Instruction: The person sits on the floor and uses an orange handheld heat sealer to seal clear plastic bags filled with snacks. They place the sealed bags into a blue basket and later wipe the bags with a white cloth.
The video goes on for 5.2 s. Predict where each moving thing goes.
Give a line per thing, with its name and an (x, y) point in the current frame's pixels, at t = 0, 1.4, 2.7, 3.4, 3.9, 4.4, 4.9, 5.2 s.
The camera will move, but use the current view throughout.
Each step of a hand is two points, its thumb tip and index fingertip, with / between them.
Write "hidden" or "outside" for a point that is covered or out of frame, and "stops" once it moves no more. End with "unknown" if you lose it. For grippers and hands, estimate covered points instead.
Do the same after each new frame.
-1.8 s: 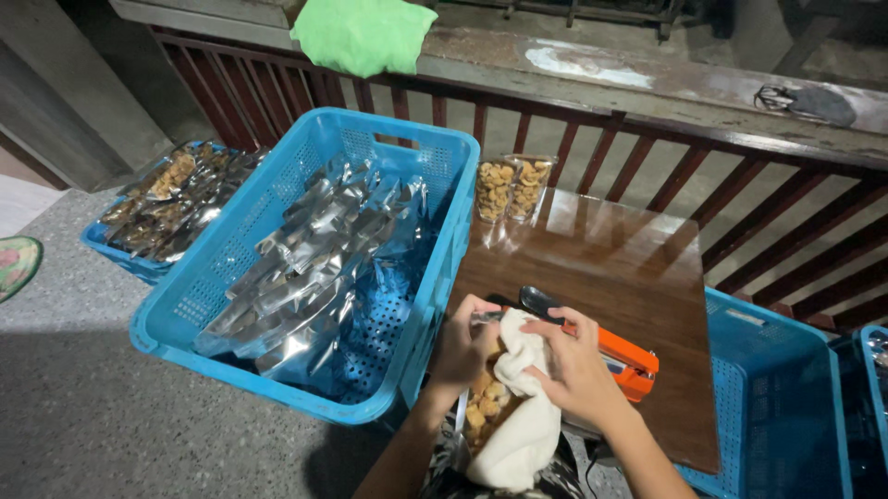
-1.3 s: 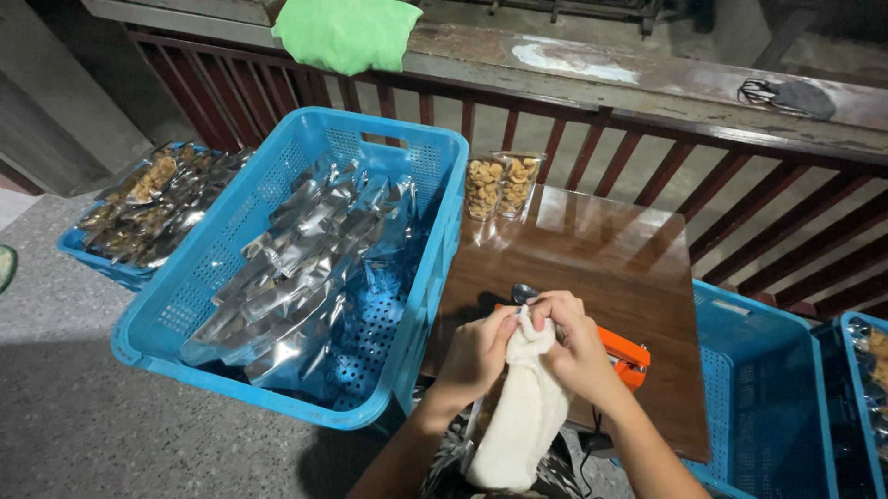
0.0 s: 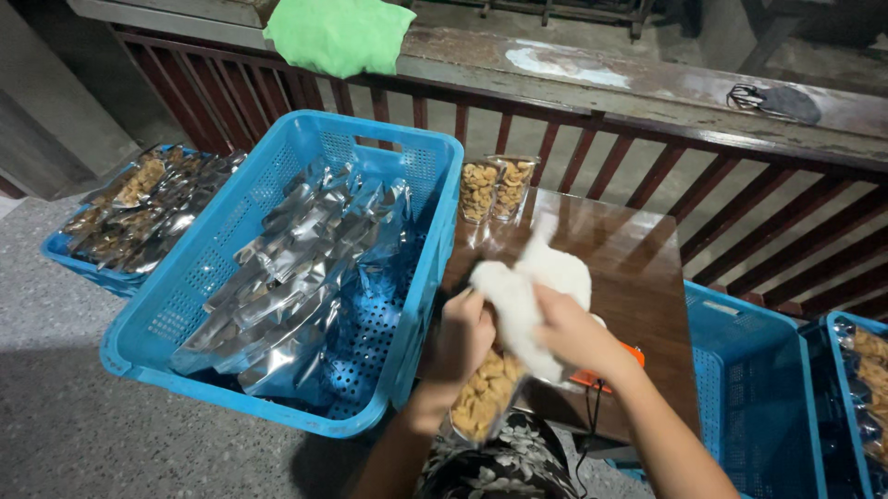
white cloth: (534, 298) (541, 347) (522, 331) (552, 375) (528, 324) (549, 356) (561, 313) (533, 305)
silver and clear snack bag: (487, 388) (514, 310) (489, 271) (505, 288) (506, 278) (497, 288) (501, 269) (494, 236)
left hand: (487, 298)/(496, 290) (516, 303)/(505, 275) (461, 278)/(488, 274) (455, 279)/(501, 277) (498, 287)/(508, 270) (469, 253)/(492, 245) (489, 253)/(486, 236) (491, 235)/(466, 212)
right hand: (533, 320)/(523, 293) (524, 351)/(535, 312) (514, 351)/(539, 303) (500, 395)/(508, 349) (503, 311)/(532, 271) (569, 321)/(556, 309) (542, 240)/(540, 235) (520, 227)/(520, 220)

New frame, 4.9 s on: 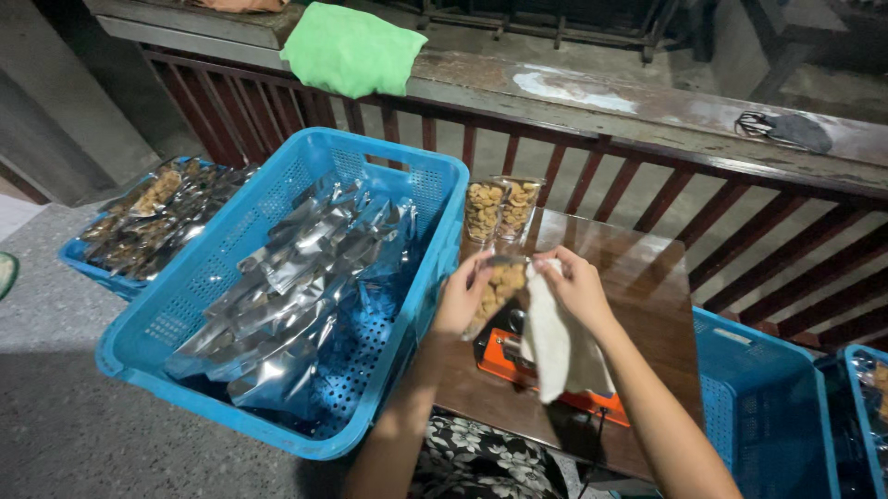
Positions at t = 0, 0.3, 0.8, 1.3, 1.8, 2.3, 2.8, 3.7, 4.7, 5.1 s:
white cloth: (558, 337) (532, 328) (518, 309) (479, 332) (449, 359) (442, 329) (511, 323) (490, 421) (499, 417) (509, 389)
silver and clear snack bag: (498, 291) (494, 257) (483, 243) (472, 253) stops
silver and clear snack bag: hidden hidden hidden hidden (367, 265) (380, 286) (411, 295) (429, 438) (463, 454) (478, 429)
left hand: (487, 275)/(485, 257) (491, 256)/(467, 233) (498, 261)/(488, 243) (448, 310)/(457, 311) (372, 272)/(353, 267) (386, 272)/(370, 264) (489, 350)/(473, 345) (403, 348)/(415, 345) (446, 366)/(463, 370) (464, 326)/(476, 335)
right hand: (540, 264)/(538, 259) (520, 249)/(520, 242) (511, 234)/(526, 225) (493, 336)/(483, 316) (465, 322)/(473, 342) (463, 329)/(464, 338) (488, 382)/(477, 343) (487, 376)/(494, 361) (476, 379)/(464, 363) (472, 352)/(465, 336)

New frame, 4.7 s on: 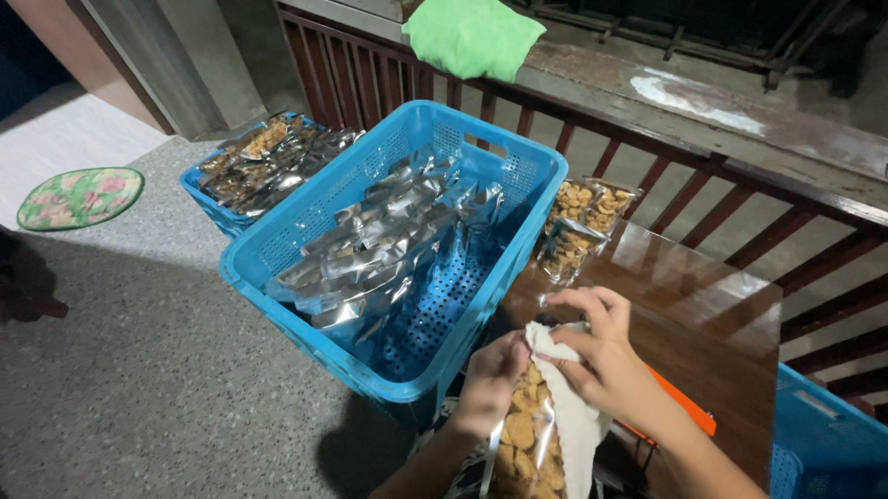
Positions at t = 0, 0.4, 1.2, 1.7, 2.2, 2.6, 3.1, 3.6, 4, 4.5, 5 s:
white cloth: (576, 402) (586, 380) (577, 331) (619, 354) (606, 383) (607, 375) (491, 373) (594, 360) (568, 289) (576, 311) (570, 343)
silver and clear snack bag: (527, 430) (540, 413) (548, 399) (558, 392) (551, 401) (547, 392) (572, 373) (555, 302) (560, 346) (548, 357) (554, 302)
left hand: (526, 344)/(539, 352) (544, 312)/(553, 323) (541, 302)/(560, 300) (551, 312)/(553, 318) (550, 317)/(560, 314) (554, 299)/(554, 308) (561, 281)/(551, 273) (526, 310)/(551, 309) (545, 340)/(545, 301) (554, 315)/(570, 304) (544, 288)/(549, 272)
right hand: (557, 361)/(548, 343) (555, 336)/(549, 320) (567, 335)/(555, 312) (615, 323)/(608, 308) (576, 328)/(572, 309) (621, 349)/(620, 333) (599, 358)/(571, 351) (553, 381)/(548, 340) (582, 297)/(582, 251) (578, 338)/(588, 292) (558, 364)/(593, 325)

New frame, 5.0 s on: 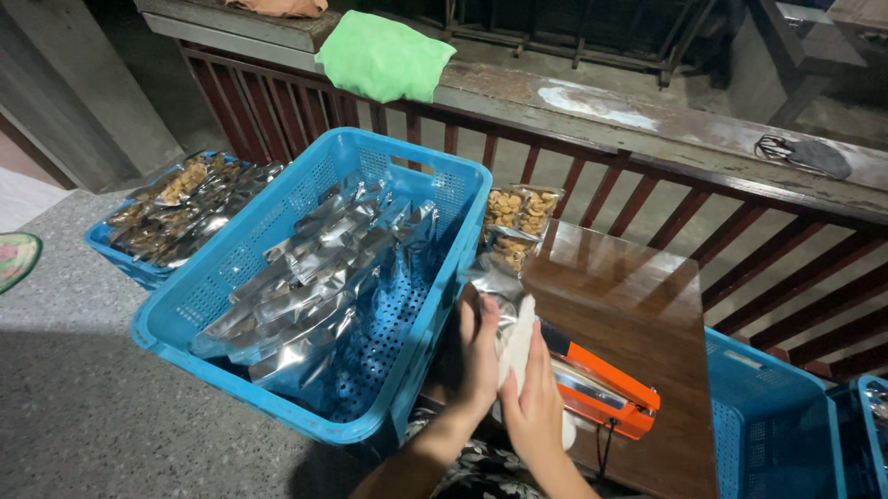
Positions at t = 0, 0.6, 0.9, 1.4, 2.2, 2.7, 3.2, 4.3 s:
white cloth: (519, 349) (559, 375) (543, 396) (544, 401) (512, 406) (540, 391) (569, 357) (541, 367)
silver and clear snack bag: (498, 312) (514, 318) (515, 310) (527, 315) (511, 322) (508, 327) (533, 278) (512, 276)
left hand: (486, 300)/(491, 282) (477, 293)/(465, 278) (481, 305)/(498, 285) (506, 357)/(525, 319) (500, 343)/(515, 318) (505, 309)/(510, 279) (508, 274)/(509, 258) (520, 303)/(516, 297)
right hand: (510, 372)/(538, 328) (563, 369)/(566, 347) (527, 407)/(519, 369) (561, 286)/(579, 273) (553, 308)/(524, 306) (558, 334)/(563, 293) (540, 290)/(542, 259) (557, 336)/(522, 341)

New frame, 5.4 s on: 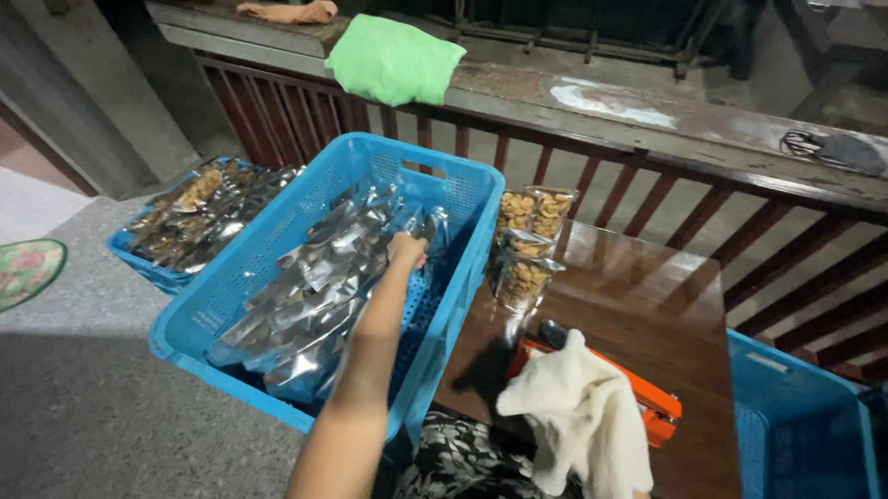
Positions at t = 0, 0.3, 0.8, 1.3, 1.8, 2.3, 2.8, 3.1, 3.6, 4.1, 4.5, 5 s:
white cloth: (583, 413) (559, 407) (561, 409) (613, 400) (622, 425) (654, 402) (567, 396) (573, 416) (576, 406) (572, 391) (604, 390) (577, 409)
silver and clear snack bag: (431, 233) (437, 270) (443, 309) (547, 351) (525, 443) (535, 447) (533, 469) (529, 468) (539, 458) (525, 439) (535, 438) (520, 446)
left hand: (429, 237)/(425, 247) (453, 214)/(451, 225) (522, 330)/(511, 333) (591, 384)/(587, 352) (515, 335)/(519, 339) (543, 351)/(541, 354) (534, 362)/(551, 356) (525, 373)/(548, 359) (528, 354)/(544, 353) (510, 347)/(526, 351) (518, 348)/(518, 362) (511, 338)/(527, 336)
right hand: (576, 395)/(573, 380) (549, 400)/(547, 387) (530, 393)/(541, 341) (589, 382)/(591, 354) (598, 380)/(587, 360) (614, 400)/(618, 370) (568, 378)/(563, 357) (569, 392)/(547, 375) (572, 393)/(562, 368) (580, 394)/(578, 369) (592, 341)/(580, 316) (548, 357)/(542, 334)

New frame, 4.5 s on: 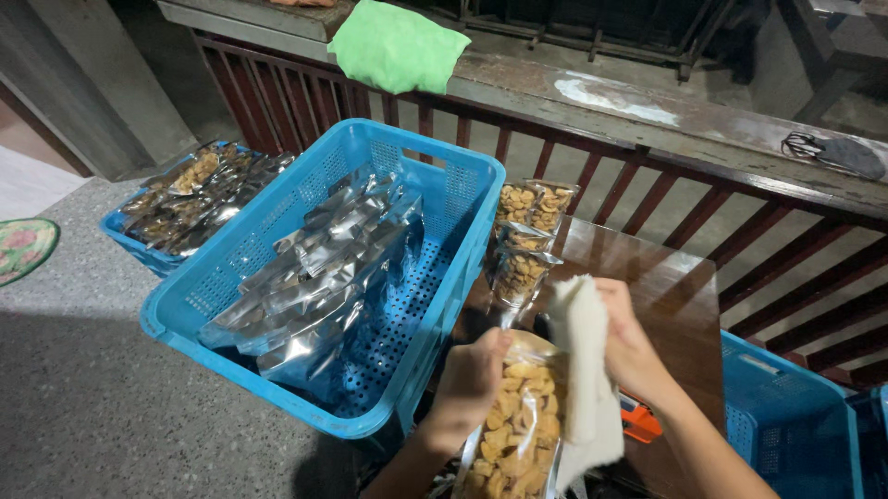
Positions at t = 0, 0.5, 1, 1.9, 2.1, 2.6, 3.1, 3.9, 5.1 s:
white cloth: (588, 377) (560, 395) (546, 363) (563, 335) (513, 347) (511, 271) (513, 355) (515, 356) (622, 353)
silver and clear snack bag: (518, 423) (502, 429) (506, 415) (522, 360) (487, 367) (515, 369) (488, 275) (503, 290) (535, 295)
left hand: (504, 335)/(504, 349) (497, 324)/(514, 322) (513, 319)/(517, 324) (522, 322)/(506, 308) (513, 336)/(488, 296) (493, 336)/(498, 306) (487, 286)/(480, 258) (481, 323)/(494, 315) (529, 265)/(533, 243)
right hand: (578, 329)/(566, 304) (533, 343)/(528, 321) (534, 343)/(522, 321) (552, 327)/(529, 320) (532, 358)/(507, 340) (508, 293)/(519, 255) (506, 370)/(536, 327) (506, 349)/(513, 304) (565, 312)/(577, 275)

